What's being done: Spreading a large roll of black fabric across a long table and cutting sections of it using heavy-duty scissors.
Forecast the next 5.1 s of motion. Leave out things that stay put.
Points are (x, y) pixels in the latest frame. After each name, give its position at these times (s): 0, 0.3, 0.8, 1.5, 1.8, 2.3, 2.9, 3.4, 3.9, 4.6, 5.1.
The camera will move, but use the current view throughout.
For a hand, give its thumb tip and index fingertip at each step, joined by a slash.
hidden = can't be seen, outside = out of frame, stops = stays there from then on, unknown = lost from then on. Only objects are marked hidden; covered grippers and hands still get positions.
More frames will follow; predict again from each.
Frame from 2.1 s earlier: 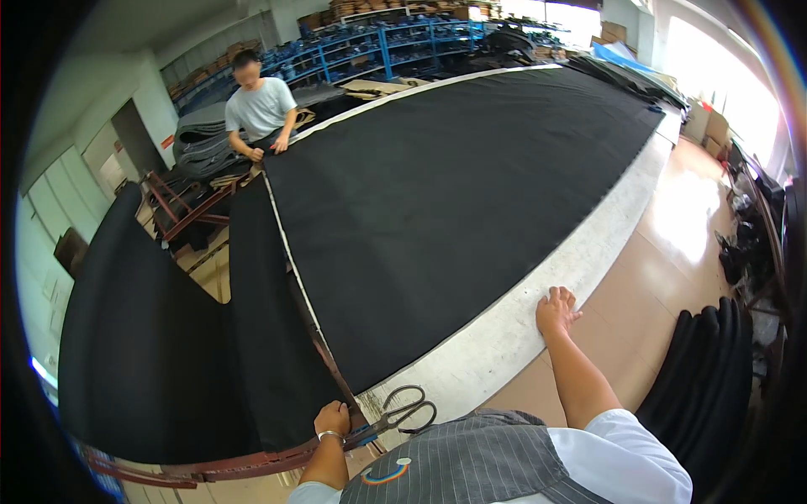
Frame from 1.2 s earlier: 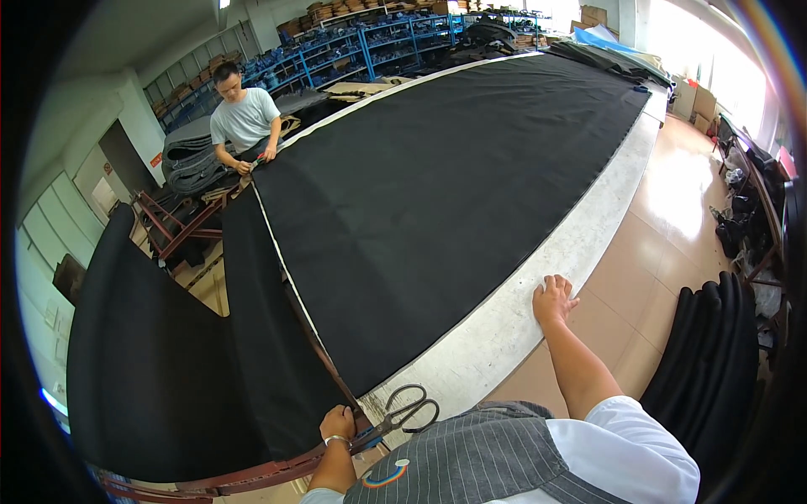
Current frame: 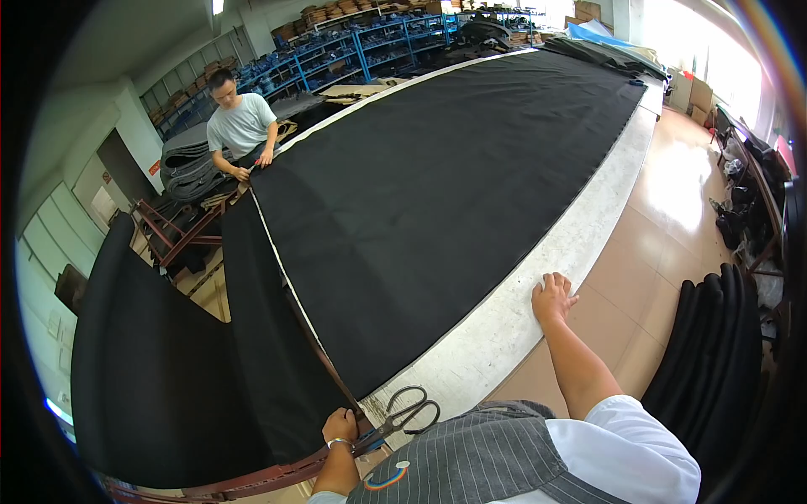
cut black fabric sheet: (435, 192) (435, 192) (435, 192) (436, 192) (434, 189) (456, 174) stops
right hand: (540, 288)/(546, 280) (540, 288)/(546, 279) (541, 288)/(549, 277) (460, 300)/(462, 302) (449, 298)/(446, 304) (431, 301)/(434, 318) (432, 314)/(435, 331) (462, 320)/(467, 327) (513, 300)/(515, 301) stops

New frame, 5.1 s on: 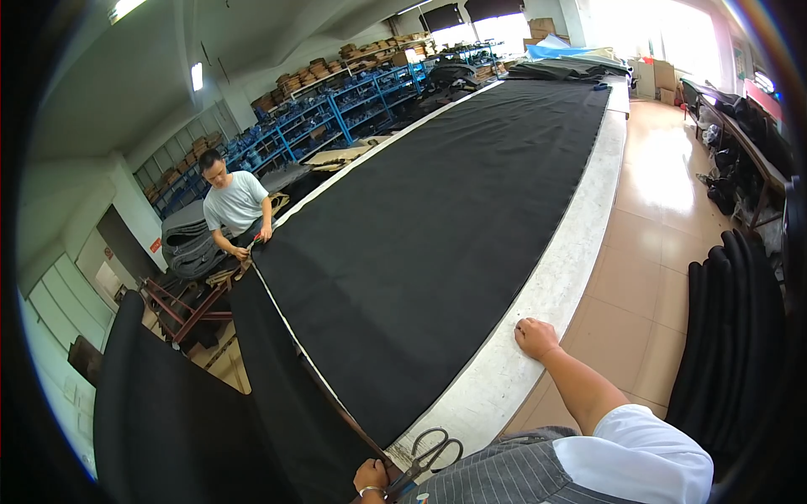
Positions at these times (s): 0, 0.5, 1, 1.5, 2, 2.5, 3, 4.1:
black fabric length from roll: (288, 409) (288, 414) (290, 415) (287, 412) (273, 405) (287, 260) (424, 181) (489, 140)
left hand: (378, 461)/(377, 467) (377, 461)/(377, 467) (378, 462)/(376, 466) (377, 461)/(376, 467) (331, 464)/(334, 464) (274, 382)/(274, 384) (487, 221)/(481, 228) (540, 196)/(536, 205)

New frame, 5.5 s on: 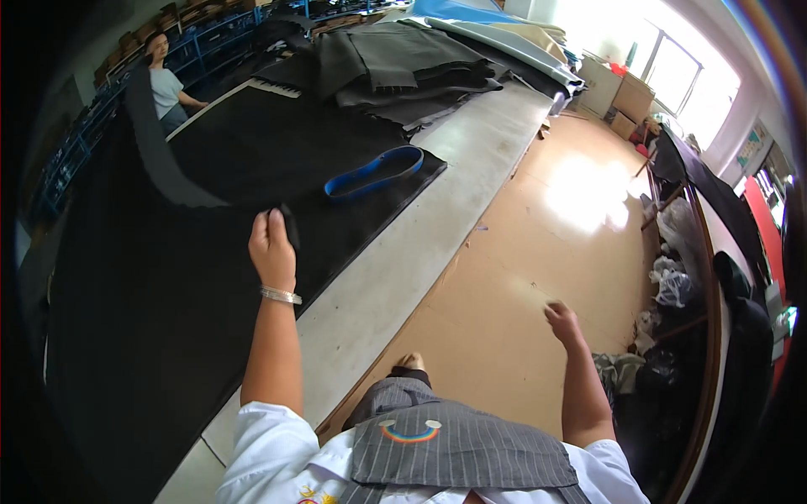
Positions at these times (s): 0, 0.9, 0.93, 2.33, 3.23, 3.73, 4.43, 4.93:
blue loop-shaped cutting die: (373, 173) (373, 173) (373, 173) (482, 133) (487, 130) (488, 130) (486, 128) (428, 124)
black fabric length from roll: (151, 302) (258, 205) (258, 208) (279, 174) (312, 148) (309, 159) (302, 168) (276, 187)
left hand: (274, 210)/(281, 216) (368, 282)/(368, 281) (364, 286)/(361, 286) (408, 194)/(404, 190) (406, 171)/(402, 175) (424, 192)/(420, 191) (431, 197)/(430, 189) (448, 207)/(434, 191)
right hand: (546, 308)/(548, 306) (398, 200)/(385, 183) (398, 200)/(386, 183) (496, 165)/(498, 158) (495, 164)/(496, 157) (495, 164)/(497, 157) (493, 162)/(497, 157) (453, 157)/(454, 149)

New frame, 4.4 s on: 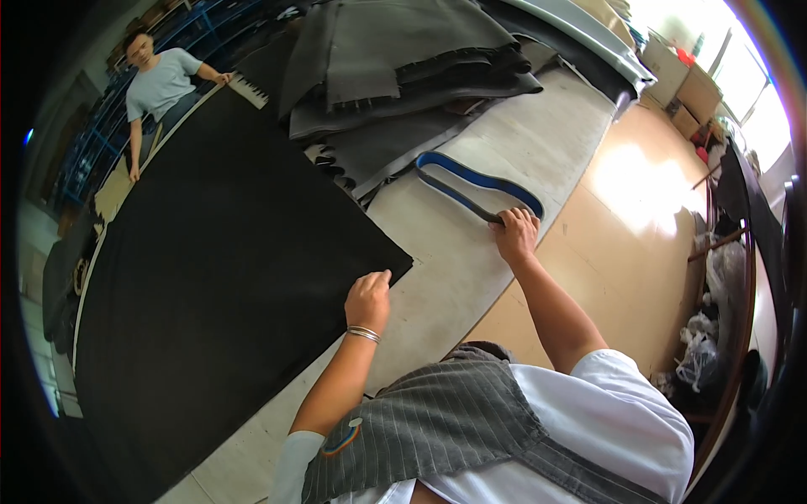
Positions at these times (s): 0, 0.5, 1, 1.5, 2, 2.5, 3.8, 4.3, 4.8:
blue loop-shaped cutting die: (479, 189) (352, 225) (308, 273) (296, 291) stops
black fabric length from roll: (214, 277) (200, 292) (129, 448) (129, 448) (129, 448) (129, 448) (123, 447) (129, 431) (135, 435)
left hand: (387, 287)/(387, 275) (410, 301)/(394, 276) (406, 367)/(388, 344) (341, 480)/(331, 470) outside outside (139, 488)/(144, 493) (155, 486)/(161, 490) (166, 486)/(172, 489)
right hand: (492, 225)/(499, 216) (414, 246)/(416, 232) (367, 263)/(361, 253) (295, 393)/(280, 388) (232, 429)/(225, 429) (220, 494)/(215, 493) (179, 467)/(189, 464) (199, 451)/(203, 455) (199, 451)/(206, 459)

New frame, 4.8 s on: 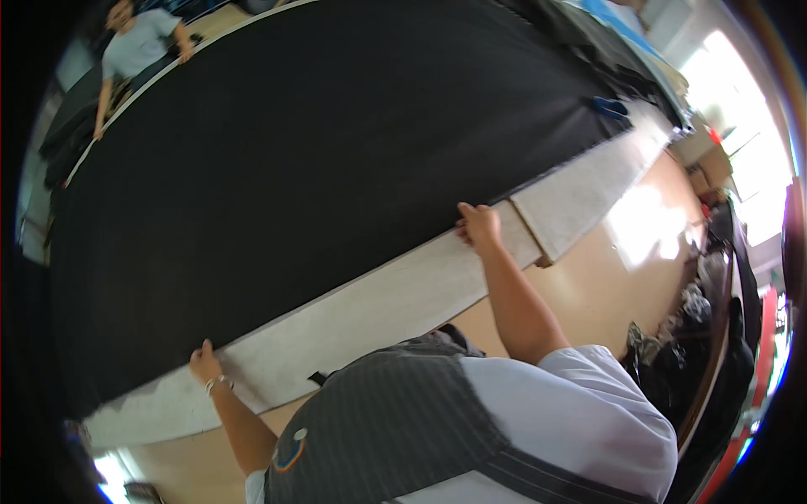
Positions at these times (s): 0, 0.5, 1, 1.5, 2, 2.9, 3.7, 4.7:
black fabric length from roll: (303, 164) (225, 221) (130, 290) (93, 327) (73, 359) (68, 351) (58, 365) (70, 366)
left hand: (203, 343)/(206, 354) (249, 371)/(252, 376) (279, 479)/(281, 477) (231, 494)/(234, 492) outside (97, 447)/(95, 444) unknown
right hand: (459, 203)/(464, 216) (430, 235)/(441, 223) (241, 340)/(240, 309) (161, 387)/(156, 361) (117, 414)/(108, 394) (96, 405)/(104, 401) (93, 397)/(98, 401) (100, 402)/(103, 409)

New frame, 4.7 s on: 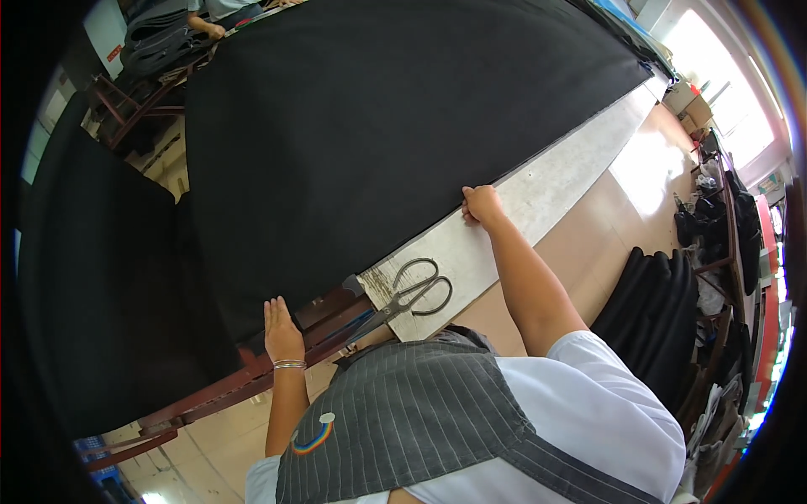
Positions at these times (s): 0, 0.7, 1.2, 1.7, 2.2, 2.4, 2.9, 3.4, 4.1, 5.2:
large black-handled scissors: (403, 299) (400, 308) (424, 321) (370, 311) (363, 303) (359, 298) (336, 261) (308, 202) (291, 166) (265, 108)
black fabric length from roll: (366, 139) (378, 128) (359, 122) (334, 135) (325, 133) (321, 139) (305, 150) (277, 151) (239, 159) (202, 151)
left hand: (285, 318)/(277, 297) (344, 295)/(337, 259) (354, 269)/(355, 263) (357, 270)/(356, 265) (356, 270)/(356, 264) (354, 270)/(354, 265) (344, 271)/(342, 266) (322, 281)/(319, 278) (298, 298)/(289, 294) (228, 345)/(219, 342)
right hand: (463, 187)/(464, 201) (430, 301)/(418, 285) (443, 341)/(455, 329) (391, 301)/(414, 337) (381, 297)/(406, 332) (379, 290)/(398, 325) (356, 241)/(373, 278) (320, 179)/(343, 218) (298, 145)/(319, 182) (270, 91)/(282, 124)

